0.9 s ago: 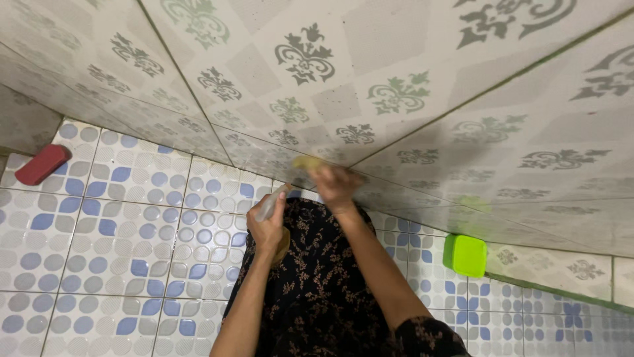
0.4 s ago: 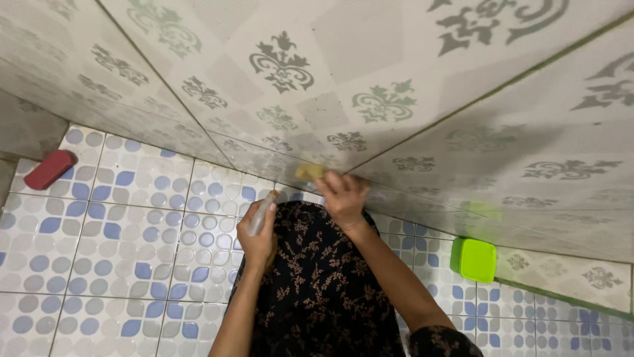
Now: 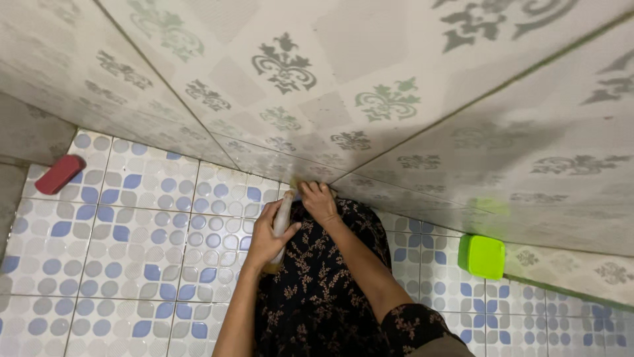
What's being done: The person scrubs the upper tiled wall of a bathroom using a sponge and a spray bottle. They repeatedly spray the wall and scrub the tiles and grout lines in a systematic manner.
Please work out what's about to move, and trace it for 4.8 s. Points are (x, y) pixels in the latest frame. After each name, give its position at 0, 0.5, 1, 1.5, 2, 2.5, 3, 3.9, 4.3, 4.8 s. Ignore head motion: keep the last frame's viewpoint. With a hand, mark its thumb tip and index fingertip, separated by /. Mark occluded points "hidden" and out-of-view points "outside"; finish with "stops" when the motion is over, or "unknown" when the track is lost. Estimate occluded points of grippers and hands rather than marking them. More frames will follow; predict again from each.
yellow sponge: (296, 183) (324, 170) (300, 189) (295, 184) (304, 179) (300, 193) (294, 181) (284, 170) stops
spray bottle with white trigger head: (280, 228) (277, 220) (276, 224) (242, 249) (237, 248) (258, 227) (252, 251) (235, 244) (242, 243) (232, 244)
left hand: (299, 223)/(285, 197) (289, 217)/(279, 202) (287, 221)/(280, 210) (255, 238)/(245, 221) (253, 240)/(243, 224) (271, 219)/(262, 209) (271, 235)/(257, 220) (253, 230)/(239, 214) (258, 229)/(244, 212) (250, 230)/(236, 212)
right hand: (305, 193)/(302, 184) (332, 177)/(328, 174) (302, 188)/(307, 184) (293, 186)/(296, 179) (301, 181)/(301, 177) (301, 190)/(302, 186) (294, 181)/(298, 175) (287, 171)/(287, 166) stops

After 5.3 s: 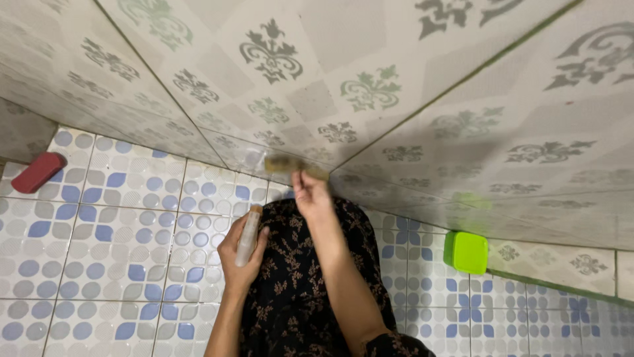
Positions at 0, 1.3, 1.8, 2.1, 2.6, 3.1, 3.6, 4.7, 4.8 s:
yellow sponge: (298, 169) (302, 148) (440, 94) (312, 139) (493, 104) (332, 143) (367, 113) (331, 136) (366, 116)
spray bottle with white trigger head: (248, 240) (271, 248) (270, 235) (287, 236) (285, 229) (287, 232) (285, 229) (284, 238) (286, 239)
left hand: (266, 229)/(253, 211) (296, 223)/(284, 212) (293, 219)/(277, 200) (318, 224)/(288, 196) (304, 218)/(282, 192) (303, 235)/(287, 203) (300, 223)/(290, 200) (299, 236)/(283, 217) (297, 242)/(286, 222)
right hand: (305, 173)/(304, 169) (310, 161)/(311, 160) (414, 129)/(419, 124) (326, 154)/(325, 150) (462, 135)/(459, 133) (339, 149)/(338, 144) (375, 130)/(374, 130) (338, 143)/(331, 139) (378, 137)/(373, 128)

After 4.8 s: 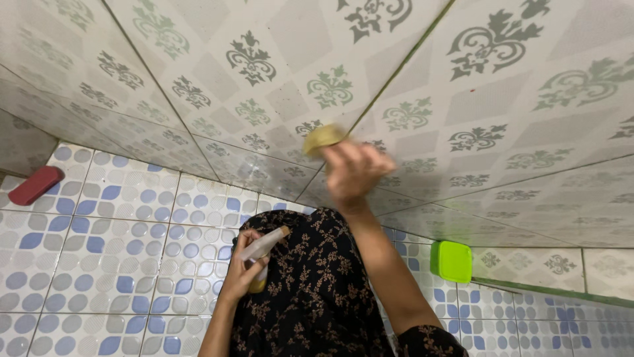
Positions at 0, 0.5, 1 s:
yellow sponge: (324, 139) (278, 159) (327, 116)
spray bottle with white trigger head: (261, 255) (257, 246) (244, 243)
left hand: (271, 257)/(261, 239) (259, 245)/(258, 233) (271, 240)/(230, 220)
right hand: (336, 157)/(331, 149) (282, 169)/(277, 164) (329, 127)/(329, 129)

